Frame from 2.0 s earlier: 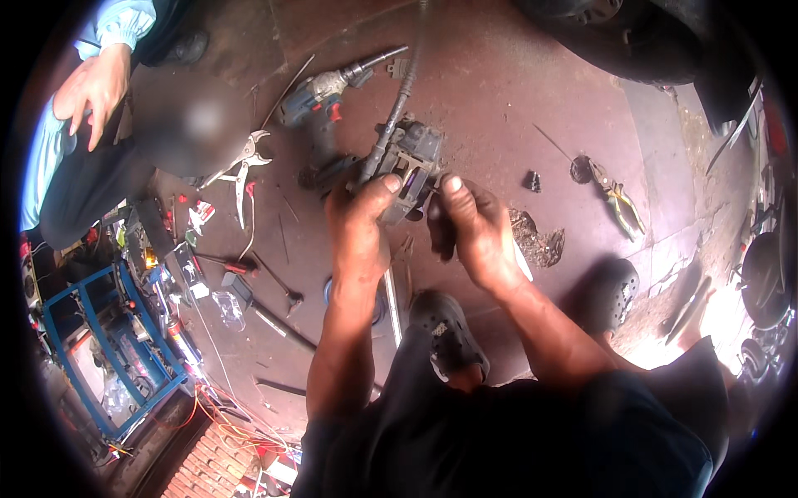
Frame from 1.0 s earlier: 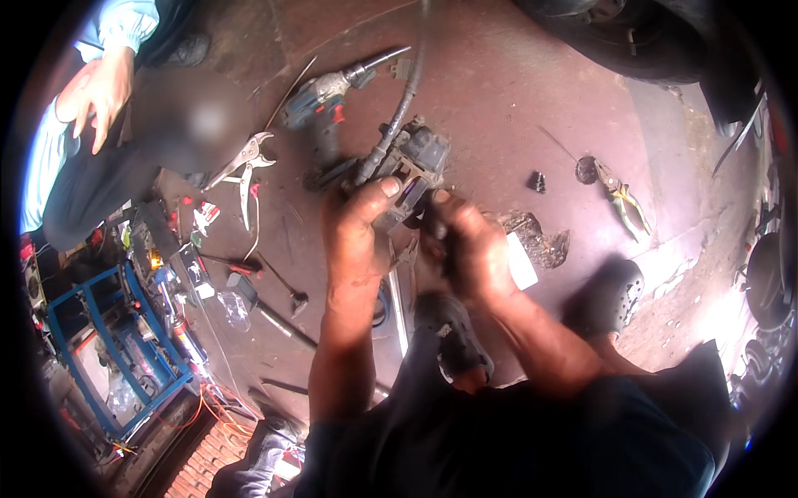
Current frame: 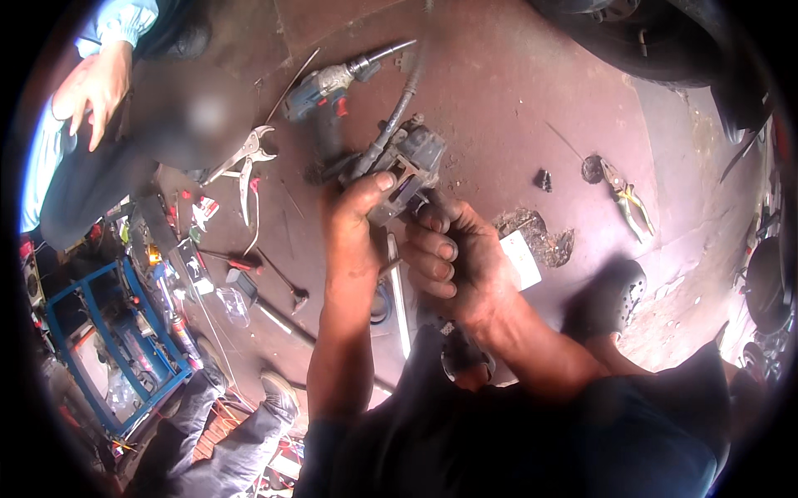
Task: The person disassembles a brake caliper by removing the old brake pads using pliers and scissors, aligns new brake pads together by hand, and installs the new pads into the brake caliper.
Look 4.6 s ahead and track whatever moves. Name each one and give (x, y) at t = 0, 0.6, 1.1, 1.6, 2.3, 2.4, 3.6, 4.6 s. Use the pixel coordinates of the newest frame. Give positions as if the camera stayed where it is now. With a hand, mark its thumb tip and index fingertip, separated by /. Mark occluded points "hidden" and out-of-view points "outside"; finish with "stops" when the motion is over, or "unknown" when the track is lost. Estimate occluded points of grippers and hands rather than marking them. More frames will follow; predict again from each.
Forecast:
grey brake caliper with hose: (407, 168) (418, 167) (432, 164) (427, 163) (451, 166) (447, 164) (454, 159) (443, 159)
purple brake pad: (401, 189) (417, 181) (432, 180) (430, 176) (451, 175) (449, 174) hidden hidden
metal caliper pin: hidden (445, 196) hidden hidden (482, 189) (478, 186) (482, 188) hidden
left hand: (391, 180)/(410, 165) (404, 175)/(413, 157) (420, 178)/(426, 162) (417, 182)/(415, 160) (439, 183)/(440, 166) (437, 180)/(436, 166) (446, 171)/(434, 156) (444, 163)/(446, 144)
right hand: (438, 206)/(437, 225) (444, 208)/(451, 193) (467, 180)/(458, 222) (456, 194)/(446, 205) (495, 109)/(432, 119) (490, 105)/(429, 117) (488, 100)/(433, 118) (482, 188)/(487, 164)

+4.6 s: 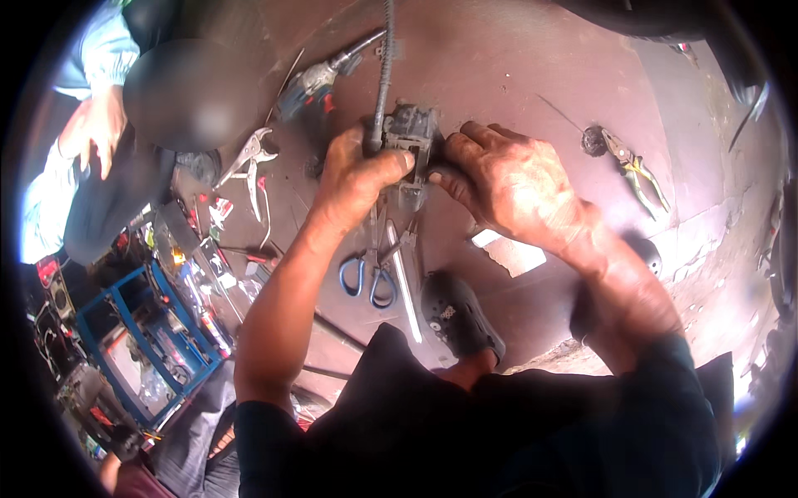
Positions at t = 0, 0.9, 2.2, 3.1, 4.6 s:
grey brake caliper with hose: (409, 149) (409, 141) (413, 109) (427, 133) (429, 122)
small dark pliers: (409, 239) (409, 239) hidden (385, 255) (267, 381)
left hand: (406, 154)/(413, 133) (407, 154)/(400, 135) (426, 143)/(408, 125) (428, 243)/(409, 224) (443, 140)/(419, 113)
right hand: (448, 174)/(454, 149) (436, 161)/(444, 193) (438, 152)/(459, 151) (467, 131)/(474, 158) (494, 115)/(498, 153)

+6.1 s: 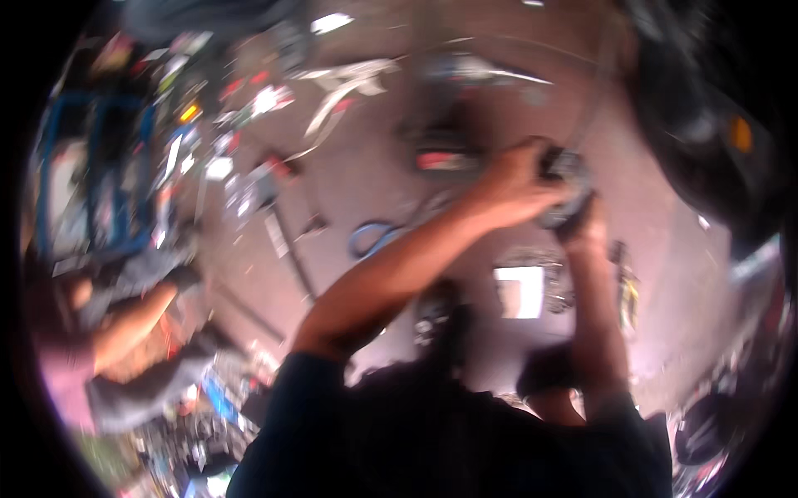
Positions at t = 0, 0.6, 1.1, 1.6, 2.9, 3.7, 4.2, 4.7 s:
grey brake caliper with hose: (562, 184) (538, 178) (534, 179) (528, 169) (561, 173) stops
purple brake pad: hidden (536, 183) (529, 186) (537, 178) (492, 234) (496, 251) (487, 242) (490, 243)
left hand: (577, 190)/(566, 164) (520, 187)/(517, 160) (511, 179)/(510, 160) (527, 190)/(527, 167) (468, 241)/(490, 230) (474, 253)/(503, 235) (468, 245)/(467, 235) (467, 240)/(468, 233)
right hand: (595, 181)/(574, 169) (565, 158)/(541, 147) (553, 161)/(536, 147) (552, 159)/(536, 147) (546, 236)/(543, 227) (517, 240)/(499, 237) (512, 238)/(495, 236) (513, 248)/(495, 237)

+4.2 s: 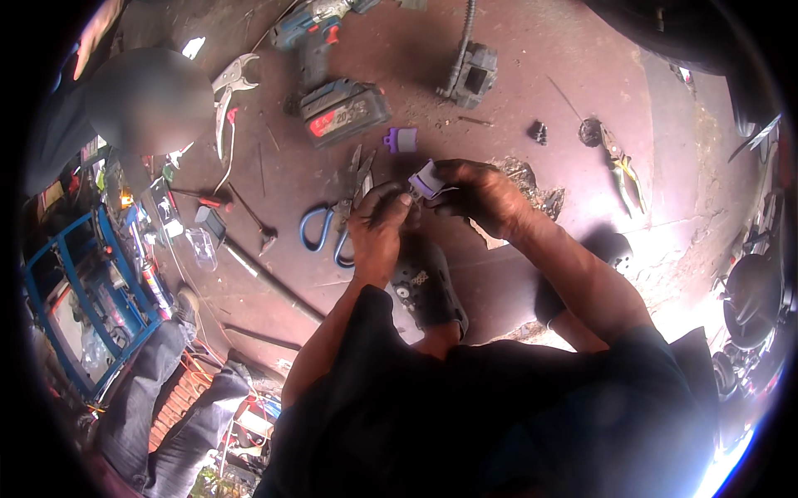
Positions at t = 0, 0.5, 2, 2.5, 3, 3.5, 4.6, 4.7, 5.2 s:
purple brake pad: (426, 183) (425, 186) (452, 165) (466, 154) (463, 145) (461, 149) (439, 152) (439, 152) (432, 155)
purple brake pad: (400, 139) (400, 139) (400, 139) (408, 162) (415, 182) (409, 177) (417, 156) stops
left hand: (405, 196)/(403, 185) (398, 193)/(399, 184) (395, 165)/(393, 135) (409, 162)/(412, 133) (410, 201)/(404, 169) (412, 185)/(401, 159) (417, 182)/(411, 134) stops
right hand: (450, 168)/(434, 173) (448, 182)/(431, 176) (471, 155)/(437, 157) (487, 141)/(450, 135) (487, 137)/(459, 136) (483, 140)/(462, 139) (455, 143)/(435, 141) (454, 143)/(433, 140) (445, 152)/(438, 141)

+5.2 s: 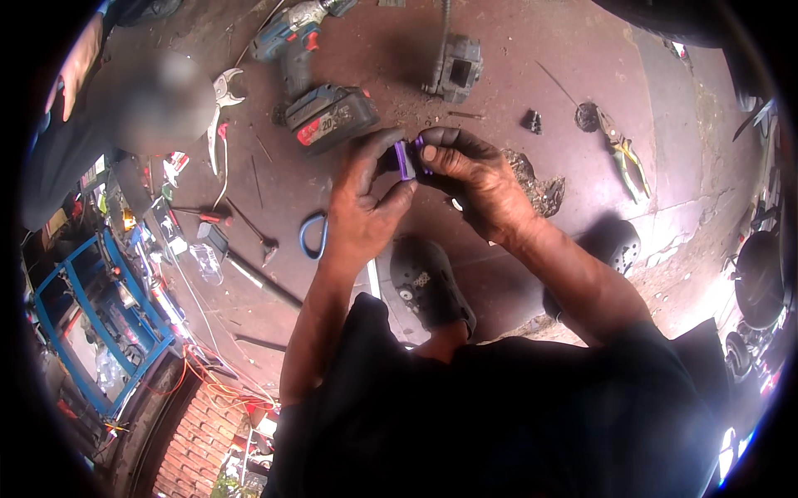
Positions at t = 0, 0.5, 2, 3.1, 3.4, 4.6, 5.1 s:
purple brake pad: (421, 156) (412, 155) (434, 143) (425, 162) (425, 176) (421, 160) (430, 168)
purple brake pad: (403, 161) (397, 167) (419, 136) (417, 170) (418, 183) hidden hidden
left hand: (410, 185)/(398, 133) (404, 187)/(393, 138) (412, 172)/(396, 144) (407, 192)/(410, 144) (418, 191)/(416, 164) (408, 170)/(403, 145) (416, 177)/(403, 153)
right hand: (433, 152)/(427, 140) (423, 164)/(421, 143) (452, 136)/(422, 138) (442, 151)/(426, 155) (437, 157)/(423, 172) (432, 160)/(424, 149) (437, 173)/(430, 162)

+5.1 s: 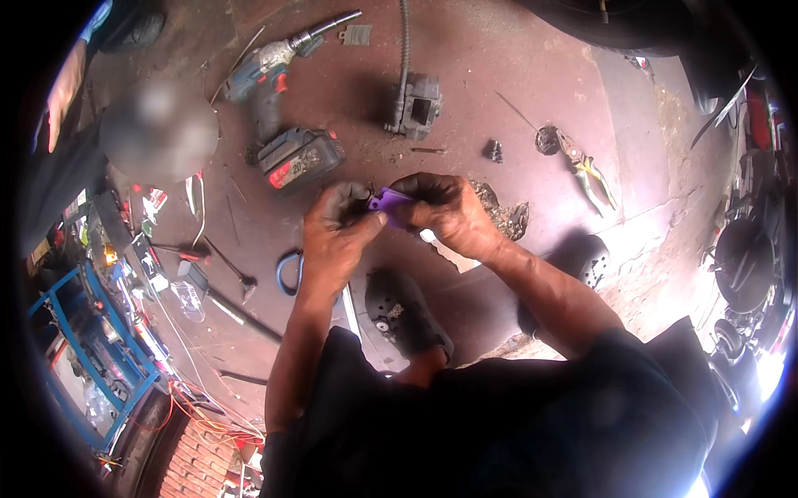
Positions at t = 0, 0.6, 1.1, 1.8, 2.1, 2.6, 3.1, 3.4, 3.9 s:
grey brake caliper with hose: (418, 106) (418, 106) (427, 133) (387, 132) (384, 126) (386, 124) (389, 126) (383, 128) (383, 134)
purple brake pad: (394, 205) (386, 165) (362, 149) (363, 149) (372, 144) (374, 142) (375, 142) (373, 143) (375, 137)
purple brake pad: hidden (385, 152) (360, 130) (357, 133) (361, 136) (363, 134) (366, 134) (364, 136) (364, 128)
left hand: (382, 215)/(369, 192) (378, 170)/(372, 168) (353, 148)/(351, 143) (361, 155)/(341, 144) (367, 160)/(348, 149) (369, 154)/(356, 145) (376, 157)/(360, 144) (374, 162)/(358, 146) (375, 154)/(354, 138)
right hand: (400, 210)/(394, 199) (466, 108)/(453, 89) (438, 83)/(408, 92) (424, 88)/(368, 95) (423, 88)/(367, 97) (419, 87)/(370, 96) (416, 90)/(376, 95) (407, 94)/(371, 99) (417, 89)/(372, 99)

